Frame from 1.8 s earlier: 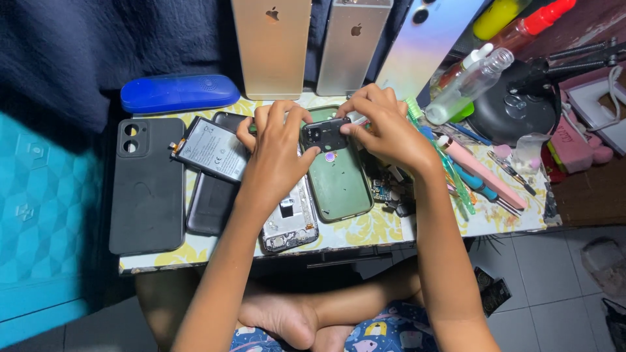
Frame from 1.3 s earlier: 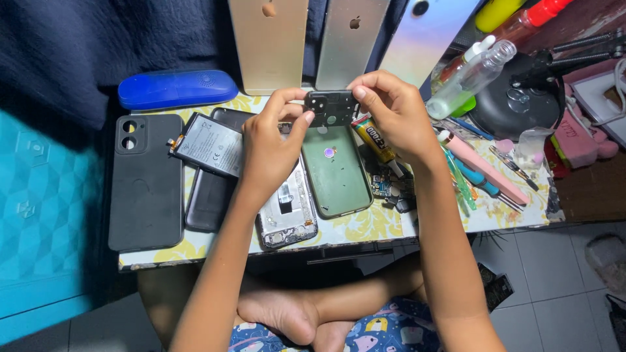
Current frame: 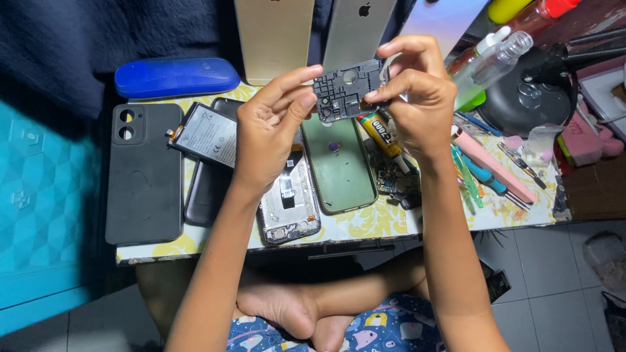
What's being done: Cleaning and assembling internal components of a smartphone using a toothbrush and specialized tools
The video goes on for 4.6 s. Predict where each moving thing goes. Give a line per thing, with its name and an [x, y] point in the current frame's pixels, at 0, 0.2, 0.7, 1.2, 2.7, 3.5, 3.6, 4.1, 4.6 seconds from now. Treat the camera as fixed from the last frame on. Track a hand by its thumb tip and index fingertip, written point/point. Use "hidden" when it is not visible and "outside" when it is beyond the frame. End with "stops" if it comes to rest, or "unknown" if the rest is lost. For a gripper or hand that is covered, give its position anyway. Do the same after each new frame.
black phone camera cover plate: [349, 90] [349, 90] [349, 90] [348, 91] [341, 95] [329, 102] [328, 101] [337, 82] [313, 86]
left hand: [314, 96]/[317, 72] [313, 96]/[313, 66] [313, 94]/[311, 66] [313, 95]/[313, 70] [306, 93]/[317, 105] [313, 95]/[315, 106] [309, 93]/[317, 104] [329, 107]/[316, 76] [294, 95]/[290, 77]
right hand: [380, 87]/[370, 97] [380, 87]/[371, 98] [380, 86]/[370, 98] [377, 84]/[370, 98] [360, 84]/[356, 53] [344, 94]/[342, 66] [344, 94]/[341, 65] [357, 77]/[359, 55] [403, 82]/[405, 67]

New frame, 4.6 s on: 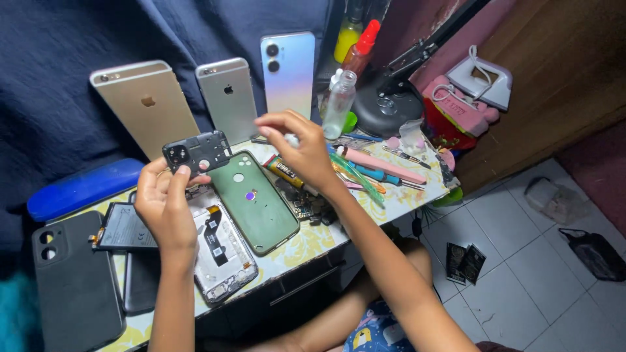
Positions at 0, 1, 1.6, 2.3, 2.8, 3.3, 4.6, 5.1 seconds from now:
black phone camera cover plate: [198, 154] [199, 150] [212, 151] [212, 163] [203, 159] [202, 159] [201, 157] [213, 162]
crumpled white tissue: [291, 141] [292, 144] [265, 98] [198, 141] [201, 141] [205, 141] [204, 140] [213, 138]
left hand: [183, 166]/[176, 153] [192, 164]/[182, 153] [200, 164]/[194, 154] [212, 174]/[208, 154] [207, 173]/[205, 153] [204, 169]/[203, 153] [202, 167]/[199, 155] [207, 168]/[207, 156]
right hand: [260, 129]/[255, 119] [304, 142]/[302, 137] [302, 102]/[286, 85] [209, 148]/[203, 146] [205, 166]/[204, 166] [209, 152]/[206, 154] [209, 154]/[208, 158] [216, 143]/[211, 144]

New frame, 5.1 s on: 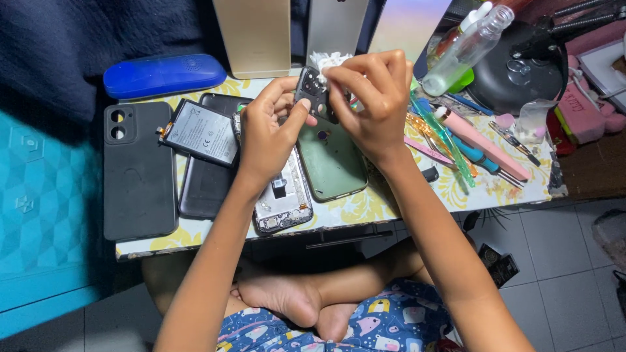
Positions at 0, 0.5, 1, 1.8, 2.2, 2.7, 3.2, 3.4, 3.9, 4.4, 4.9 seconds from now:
black phone camera cover plate: [316, 95] [323, 91] [314, 110] [316, 99] [312, 95] [318, 106] [316, 103] [319, 100] [323, 112] stops
crumpled white tissue: [331, 65] [363, 44] [314, 84] [324, 84] [313, 97] [317, 87] [317, 90] [310, 96] [316, 83] [315, 86] [324, 79]
left hand: [307, 101]/[311, 86] [302, 97]/[307, 80] [306, 106]/[314, 91] [306, 102]/[312, 81] [307, 104]/[312, 91] [311, 107]/[318, 93] [311, 107]/[318, 91] [313, 108]/[320, 95] [315, 110]/[319, 101] [314, 105]/[316, 89] [315, 107]/[322, 92]
right hand: [331, 72]/[327, 72] [370, 64]/[368, 40] [320, 92]/[312, 93] [330, 81]/[327, 73] [321, 95]/[313, 92] [326, 88]/[325, 83] [325, 93]/[324, 86] [320, 98]/[317, 89] [325, 85]/[325, 78] [324, 91]/[323, 82] [329, 82]/[328, 77]

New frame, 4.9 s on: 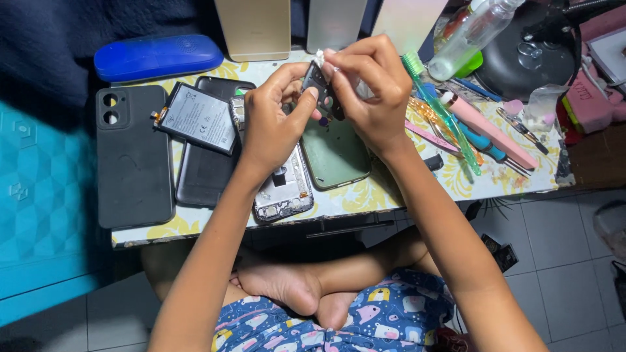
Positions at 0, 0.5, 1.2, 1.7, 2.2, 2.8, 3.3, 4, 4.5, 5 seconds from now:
black phone camera cover plate: [323, 91] [318, 76] [321, 67] [326, 56] [326, 57] [325, 56] [326, 57] [321, 51] [328, 37] [289, 53]
crumpled white tissue: [324, 59] [310, 76] [367, 52] stops
left hand: [314, 89]/[321, 73] [315, 84]/[317, 75] [298, 72]/[302, 51] [286, 71]/[295, 38] [303, 77]/[294, 36] [302, 78]/[293, 35] [302, 80]/[290, 42] [324, 77]/[283, 28] [299, 66]/[286, 64] [286, 64]/[307, 52]
right hand: [329, 61]/[328, 55] [318, 79]/[316, 71] [381, 29]/[369, 21] [364, 47]/[353, 44] [363, 45]/[350, 44] [363, 45]/[351, 43] [365, 45]/[354, 42] [364, 42]/[349, 39] [371, 34]/[359, 27] [317, 92]/[317, 74]

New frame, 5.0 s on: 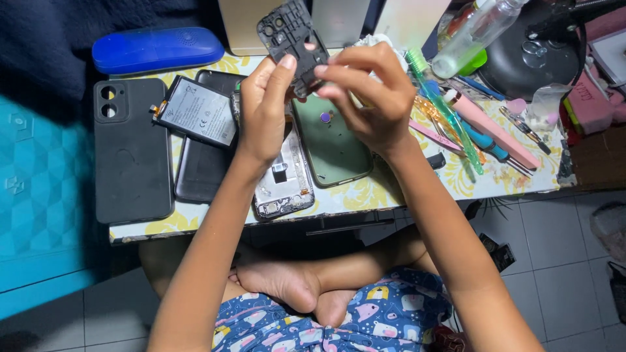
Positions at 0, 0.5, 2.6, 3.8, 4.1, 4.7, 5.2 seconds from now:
black phone camera cover plate: [293, 46] [321, 69] [295, 97] [286, 82] [275, 70] [264, 47] [287, 41]
pink rotary pen tool: [496, 129] [496, 129] [496, 129] [496, 129] [496, 129] [496, 129] [482, 114]
left hand: [290, 58]/[311, 46] [314, 70]/[325, 82] [284, 86]/[290, 102] [276, 59]/[273, 54] [269, 52]/[264, 48] [259, 49]/[245, 28] [279, 50]/[271, 15]
right hand: [322, 87]/[322, 68] [344, 55]/[352, 23] unknown

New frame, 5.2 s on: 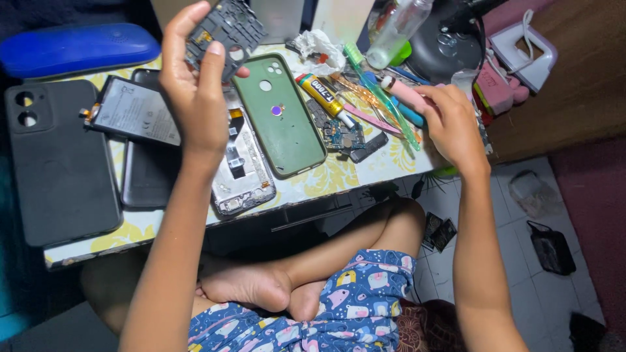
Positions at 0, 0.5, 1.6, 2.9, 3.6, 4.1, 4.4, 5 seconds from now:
pink rotary pen tool: [411, 98] [409, 72] outside [336, 12] [330, 21] [328, 19] [328, 19] [321, 29]
left hand: [217, 45]/[205, 9] [226, 46]/[214, 12] [229, 49]/[217, 19] stops
right hand: [426, 106]/[415, 89] [429, 105]/[407, 73] [350, 25]/[339, 10] [349, 24]/[332, 13] [348, 24]/[328, 29] [342, 38]/[325, 24] [344, 35]/[323, 23] [346, 26]/[323, 36]

